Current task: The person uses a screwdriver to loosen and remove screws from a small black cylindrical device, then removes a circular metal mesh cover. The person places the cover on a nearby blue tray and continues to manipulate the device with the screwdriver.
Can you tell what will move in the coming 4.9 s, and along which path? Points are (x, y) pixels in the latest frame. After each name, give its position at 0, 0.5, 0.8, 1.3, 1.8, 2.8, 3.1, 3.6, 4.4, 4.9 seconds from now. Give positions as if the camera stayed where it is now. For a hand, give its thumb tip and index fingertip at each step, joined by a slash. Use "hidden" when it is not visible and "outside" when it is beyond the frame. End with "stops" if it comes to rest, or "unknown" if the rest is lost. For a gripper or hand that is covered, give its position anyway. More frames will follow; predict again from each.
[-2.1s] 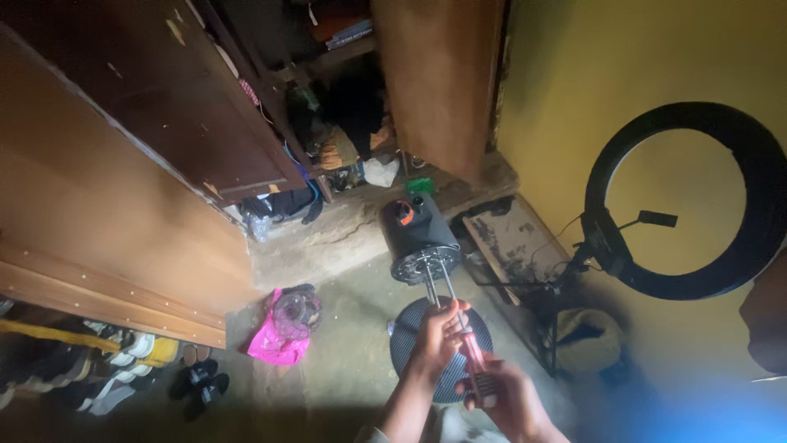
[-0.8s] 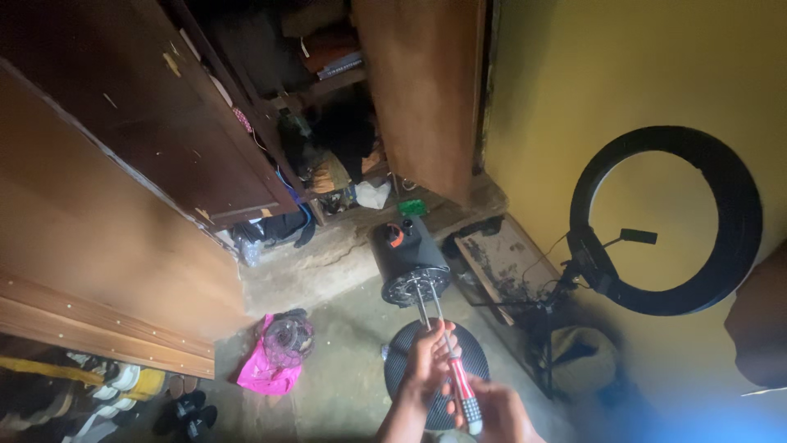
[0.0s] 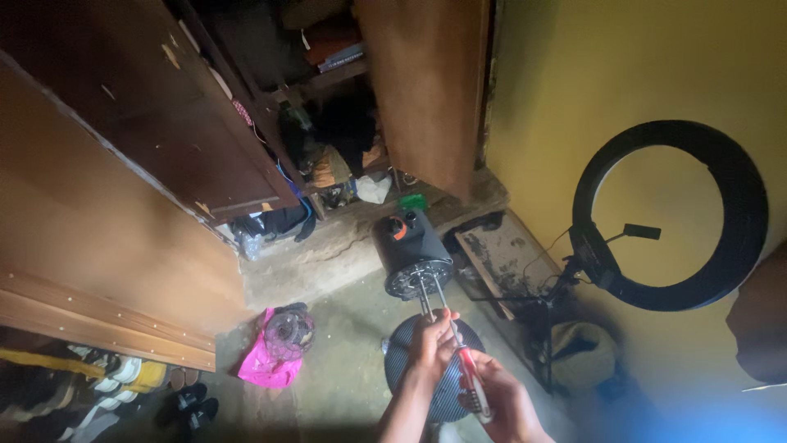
screwdriver with red flag-patterned handle: (462, 352) (462, 353) (464, 351) (468, 346) (463, 350) (460, 354) (464, 355) (479, 355) (489, 368) (481, 364)
left hand: (446, 312)/(451, 317) (448, 318)/(452, 317) (449, 315)/(454, 317) (450, 315)/(454, 318) (444, 310)/(449, 315) (445, 309)/(450, 314) (437, 306)/(451, 309) (426, 292)/(437, 289) (432, 297)/(436, 299) (429, 317)/(429, 326)
right hand: (482, 364)/(464, 356) (492, 373)/(470, 363) (473, 376)/(472, 357) (478, 362)/(476, 352) (461, 387)/(464, 359) (467, 383)/(463, 363) (481, 378)/(463, 365) (478, 387)/(488, 358) (494, 402)/(500, 372) (491, 390)/(488, 370)

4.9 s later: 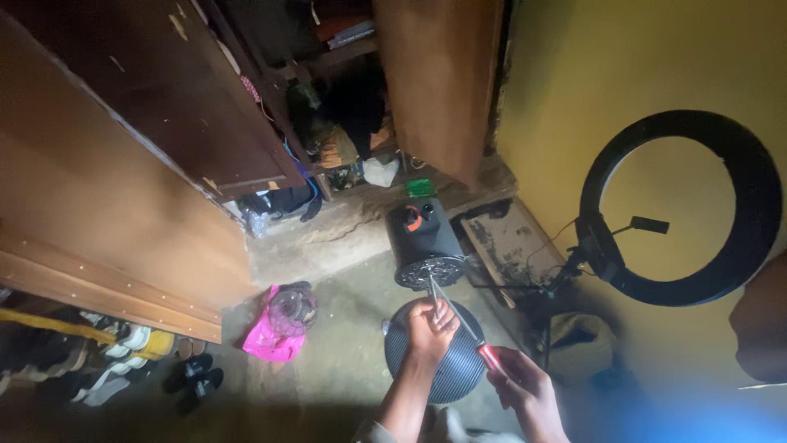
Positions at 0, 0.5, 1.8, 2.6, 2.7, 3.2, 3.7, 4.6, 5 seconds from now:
screwdriver with red flag-patterned handle: (483, 348) (479, 339) (457, 336) (455, 335) (455, 334) (456, 336) (455, 337) (450, 336) (458, 332)
left hand: (433, 300)/(433, 308) (430, 291)/(440, 292) (430, 294)/(427, 304) (440, 292)/(445, 298) (439, 291)/(445, 296) (436, 283)/(444, 285) (436, 273)/(442, 274) (422, 264)/(430, 267) (424, 265)/(428, 267)
right hand: (492, 375)/(490, 355) (490, 361)/(485, 347) (452, 375)/(466, 336) (474, 362)/(446, 354) (466, 358)/(450, 352) (471, 365)/(453, 352) (468, 361)/(449, 352) (451, 360)/(443, 350) (458, 360)/(465, 330)

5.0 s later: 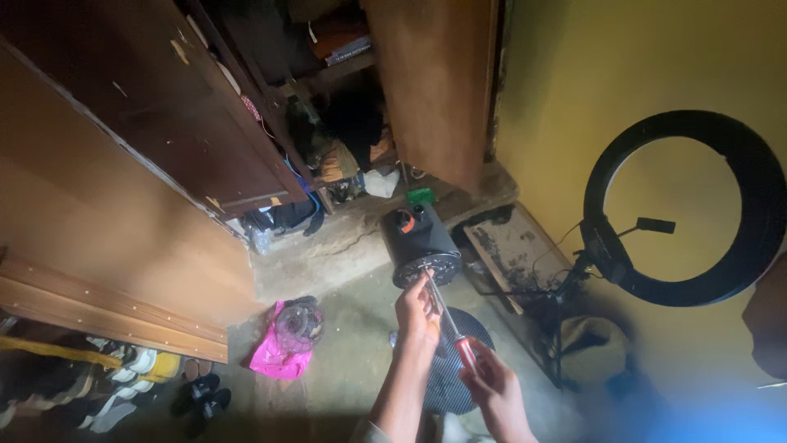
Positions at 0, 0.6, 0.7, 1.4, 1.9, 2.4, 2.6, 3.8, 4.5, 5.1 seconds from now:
screwdriver with red flag-patterned handle: (460, 341) (462, 341) (460, 340) (456, 341) (454, 344) (452, 344) (450, 343) (460, 343) (462, 330) (463, 322)
right hand: (462, 370)/(467, 338) (481, 362)/(464, 344) (471, 361)/(468, 339) (466, 380)/(466, 353) (475, 386)/(453, 364) (479, 379)/(454, 353) (457, 386)/(460, 350) (467, 376)/(466, 345) (471, 381)/(479, 370) (481, 367)/(488, 357)

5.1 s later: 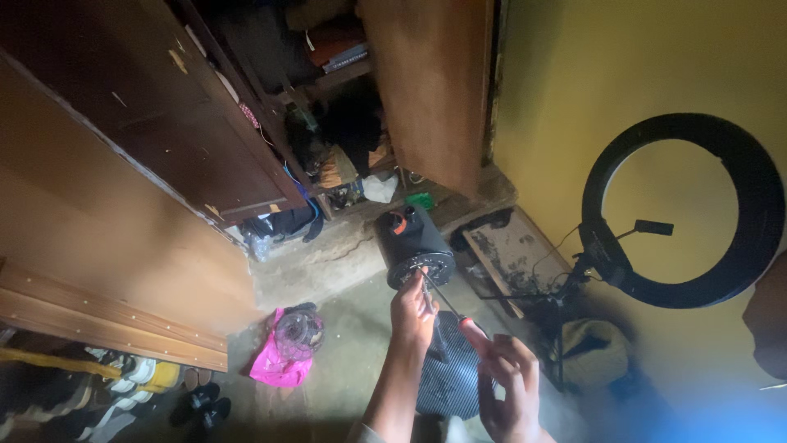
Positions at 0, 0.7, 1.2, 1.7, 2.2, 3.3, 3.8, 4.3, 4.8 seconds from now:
screwdriver with red flag-patterned handle: (464, 321) (466, 321) (475, 332) (483, 330) (491, 335) (611, 355) (629, 361) (618, 346) (613, 391)
left hand: (414, 272)/(426, 271) (414, 270)/(426, 267) (417, 270)/(424, 272) (413, 280)/(416, 287) (410, 315)/(416, 324) (567, 314)/(609, 325) (622, 340)/(661, 358) (600, 315)/(632, 333) (611, 359)/(630, 377)
right hand: (482, 366)/(488, 355) (479, 367)/(482, 362) (489, 382)/(492, 380) (496, 381)/(501, 379) (506, 382)/(511, 379) (676, 405)/(683, 370) (627, 373)/(614, 352) (617, 376)/(607, 359) outside

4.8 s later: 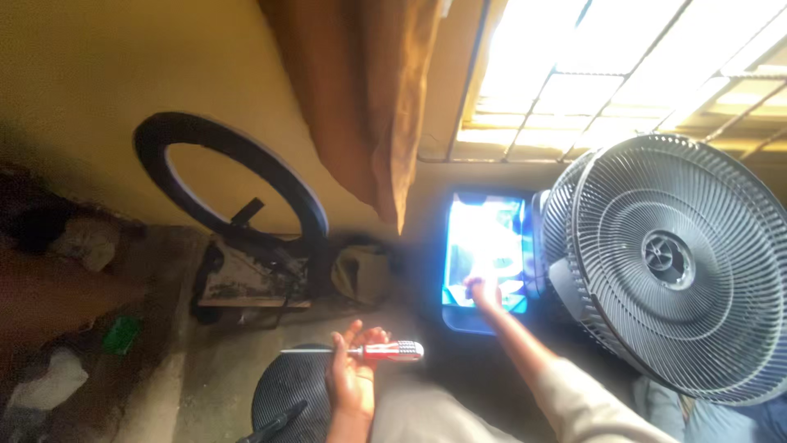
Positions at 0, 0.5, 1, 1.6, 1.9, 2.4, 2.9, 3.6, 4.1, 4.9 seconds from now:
screwdriver with red flag-patterned handle: (359, 352) (365, 359) (374, 371) (360, 384) (284, 434) outside outside outside outside outside
left hand: (335, 338)/(360, 325) (346, 344)/(372, 337) (356, 347)/(384, 340) (340, 367)/(367, 359) (253, 416)/(286, 394) outside outside outside outside outside
right hand: (471, 277)/(461, 280) (488, 224)/(485, 220) (476, 207)/(475, 203) (412, 288)/(412, 286) (320, 406)/(316, 412) outside outside/(188, 442) outside outside outside

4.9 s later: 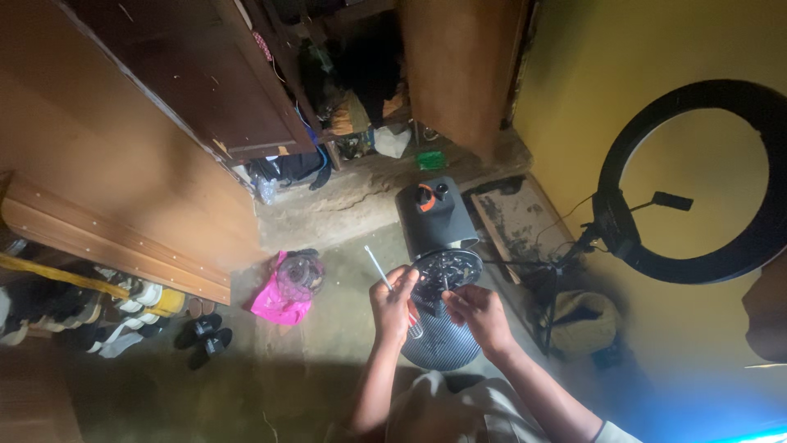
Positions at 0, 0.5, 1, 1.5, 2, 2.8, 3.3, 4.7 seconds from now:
screwdriver with red flag-patterned handle: (395, 294) (396, 297) (387, 317) (398, 334) (498, 337) outside outside (403, 348)
round black vented motor cover: (445, 273) (449, 282) (441, 301) (462, 325) (569, 370) outside outside hidden
left hand: (414, 272)/(419, 273) (418, 278)/(421, 277) (410, 299)/(413, 293) (422, 320)/(423, 319) (538, 358)/(543, 312) outside outside (414, 317)/(420, 331)
right hand: (447, 294)/(448, 307) (449, 294)/(453, 311) (493, 307)/(499, 286) (515, 329)/(505, 320) (631, 392)/(619, 358) outside outside (452, 285)/(440, 290)

